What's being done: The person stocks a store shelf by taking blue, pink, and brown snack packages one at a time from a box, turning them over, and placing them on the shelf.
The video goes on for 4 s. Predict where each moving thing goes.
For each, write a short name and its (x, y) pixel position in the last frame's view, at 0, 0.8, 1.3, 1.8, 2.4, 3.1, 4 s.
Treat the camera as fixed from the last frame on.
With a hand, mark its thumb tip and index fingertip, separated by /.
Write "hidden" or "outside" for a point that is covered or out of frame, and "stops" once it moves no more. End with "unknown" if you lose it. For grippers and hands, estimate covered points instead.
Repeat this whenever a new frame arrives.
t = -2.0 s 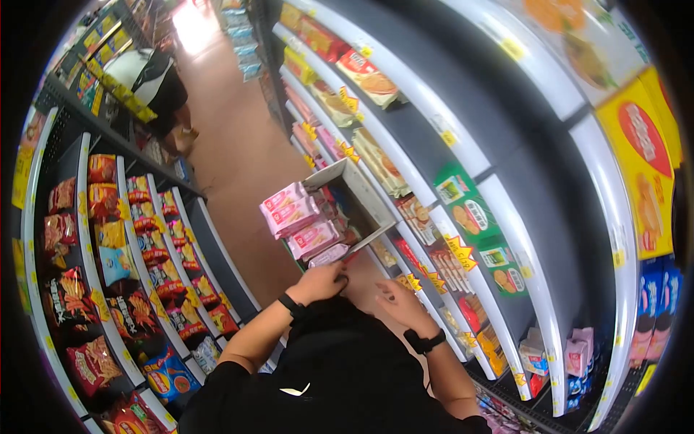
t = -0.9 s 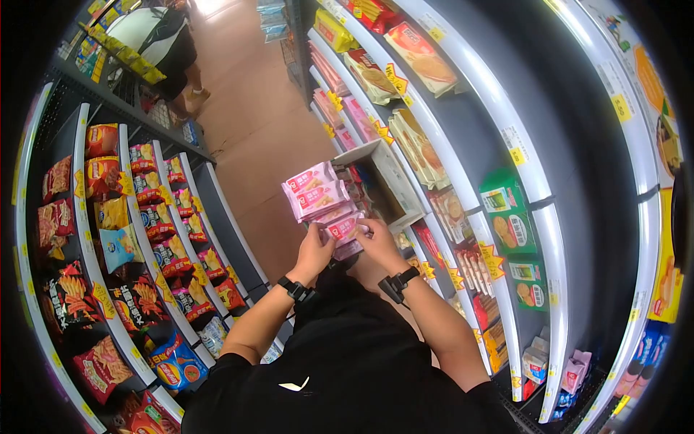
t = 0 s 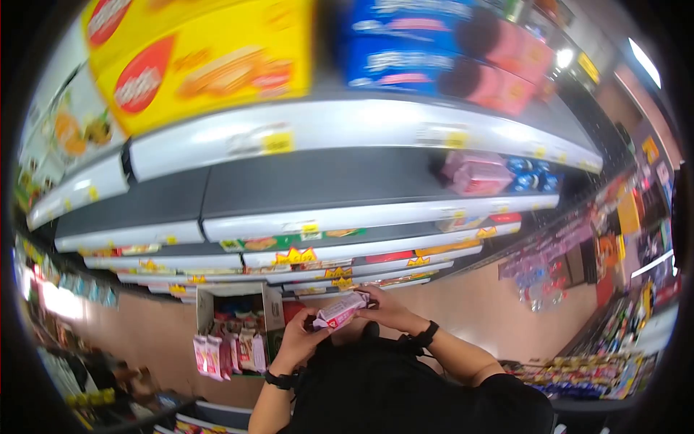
pink wafer package: (342, 310) (491, 210) (486, 190) (482, 179) stops
left hand: (331, 329)/(323, 312) (469, 225)/(467, 203) (472, 205)/(463, 183) (472, 191)/(463, 163) (469, 196)/(457, 174) (394, 267)/(395, 251) (260, 375)/(248, 375)
right hand: (356, 312)/(355, 289) (509, 226)/(523, 200) (506, 207)/(519, 181) (507, 195)/(519, 173) (503, 198)/(520, 174) (462, 236)/(461, 224) (276, 346)/(276, 343)

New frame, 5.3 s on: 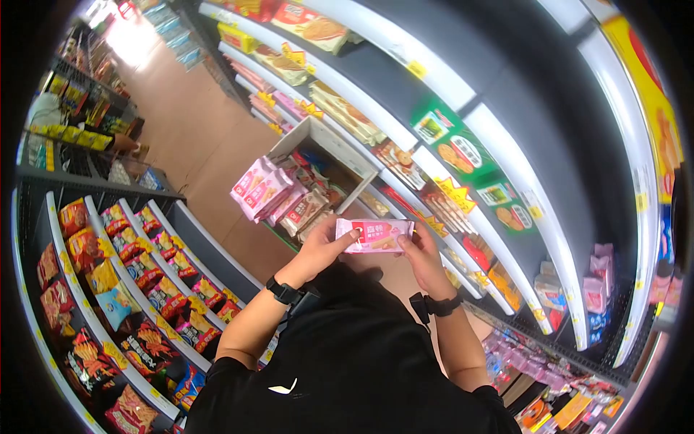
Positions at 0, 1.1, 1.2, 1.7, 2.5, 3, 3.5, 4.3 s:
pink wafer package: (374, 235) (494, 302) (510, 307) (583, 322) (596, 297) stops
left hand: (357, 231)/(354, 228) (480, 308)/(484, 289) (499, 313)/(504, 291) (576, 317)/(589, 304) (591, 296)/(598, 277) (591, 295)/(598, 282) (582, 295)/(591, 282) (523, 309)/(531, 305)
right hand: (401, 237)/(400, 222) (496, 320)/(511, 300) (510, 327)/(523, 306) (575, 338)/(593, 332) (591, 318)/(605, 313) (590, 306)/(609, 307) (584, 307)/(606, 308) (551, 323)/(558, 318)

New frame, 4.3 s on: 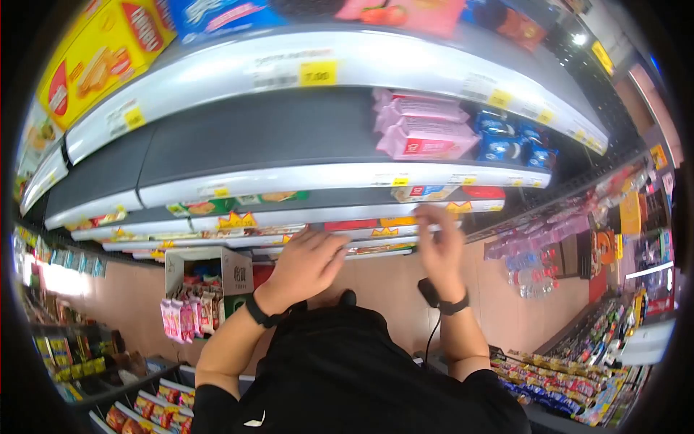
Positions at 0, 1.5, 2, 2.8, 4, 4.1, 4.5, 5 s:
pink wafer package: (178, 321) (178, 321) (177, 324) (198, 313) (310, 282) (324, 271) (382, 243) (441, 183)
left hand: (339, 253)/(343, 241) (190, 342)/(189, 342) (183, 341)/(185, 341) (193, 330)/(189, 326) (295, 300)/(290, 275) (307, 291)/(302, 263) (358, 268)/(349, 232) (414, 201)/(399, 164)
right hand: (420, 222)/(421, 209) (215, 317)/(209, 309) (190, 312)/(175, 301) (210, 306)/(209, 287) (331, 294)/(336, 272) (345, 286)/(352, 264) (402, 259)/(410, 236) (463, 207)/(476, 188)

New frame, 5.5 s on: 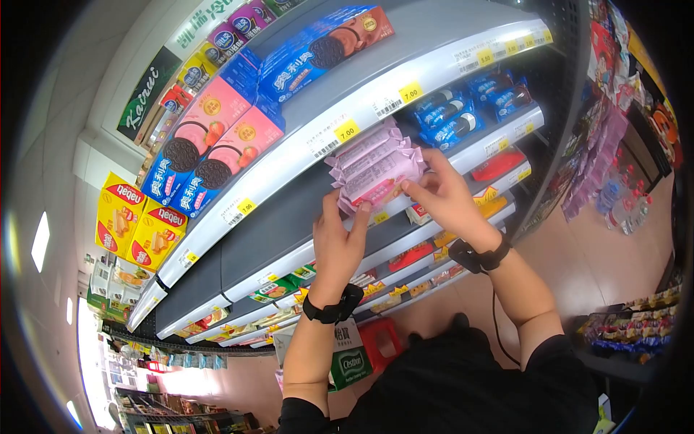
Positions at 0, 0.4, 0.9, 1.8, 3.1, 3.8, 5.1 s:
pink wafer package: (382, 184) (376, 175) (377, 176) (369, 168) stops
pink wafer package: (285, 386) (285, 386) (285, 386) (285, 386) (284, 383) (297, 373) (361, 290)
left hand: (367, 205)/(347, 191) (359, 194)/(340, 183) (360, 199)/(343, 188) (361, 335)/(357, 326) (291, 392)/(279, 393) (297, 385)/(281, 378) (342, 316)/(331, 304)
right hand: (407, 187)/(411, 161) (397, 175)/(409, 148) (401, 194)/(420, 144) (391, 307)/(387, 302) (316, 373)/(314, 368) (297, 362)/(300, 359) (385, 280)/(389, 276)

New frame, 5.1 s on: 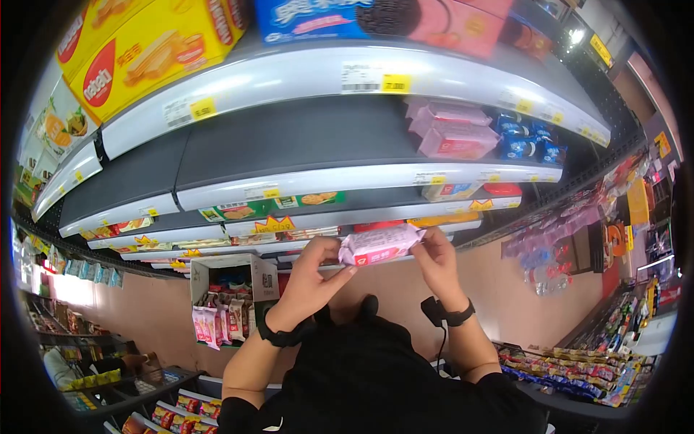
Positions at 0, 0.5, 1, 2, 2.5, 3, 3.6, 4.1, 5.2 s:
pink wafer package: (381, 245) (478, 181) (473, 147) (460, 137) stops
pink wafer package: (213, 328) (213, 328) (213, 328) (213, 328) (213, 328) (213, 328) (211, 329) (215, 328) (281, 303)
left hand: (353, 270)/(342, 251) (441, 197)/(431, 171) (444, 162)/(431, 142) (431, 169)/(423, 151) (344, 296)/(339, 287) (282, 328)/(278, 325) (217, 346)/(214, 346) (214, 352)/(214, 349) (253, 312)/(248, 307)
right hand: (410, 244)/(415, 241) (497, 189)/(500, 179) (498, 155)/(498, 147) (488, 172)/(503, 148) (403, 271)/(401, 268) (344, 306)/(343, 303) (254, 335)/(250, 329) (220, 318)/(204, 309) (303, 297)/(304, 297)

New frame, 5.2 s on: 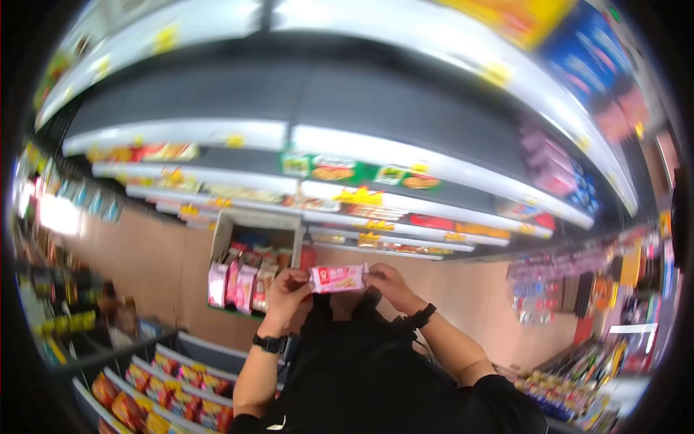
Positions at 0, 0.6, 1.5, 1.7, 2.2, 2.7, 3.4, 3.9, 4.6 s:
pink wafer package: (338, 279) (472, 248) (549, 193) (553, 188) (551, 176) stops
left hand: (311, 284)/(307, 278) (459, 255)/(457, 247) (544, 197)/(545, 183) (548, 191)/(544, 180) (544, 179)/(540, 168) (544, 190)/(543, 174) (362, 288)/(357, 282) (270, 307)/(267, 304) (249, 309)/(241, 306)
right hand: (367, 277)/(366, 276) (496, 255)/(496, 250) (567, 214)/(578, 201) (574, 209)/(582, 195) (570, 198)/(580, 187) (562, 204)/(581, 191) (428, 274)/(429, 273) (327, 294)/(323, 288) (253, 284)/(252, 273)

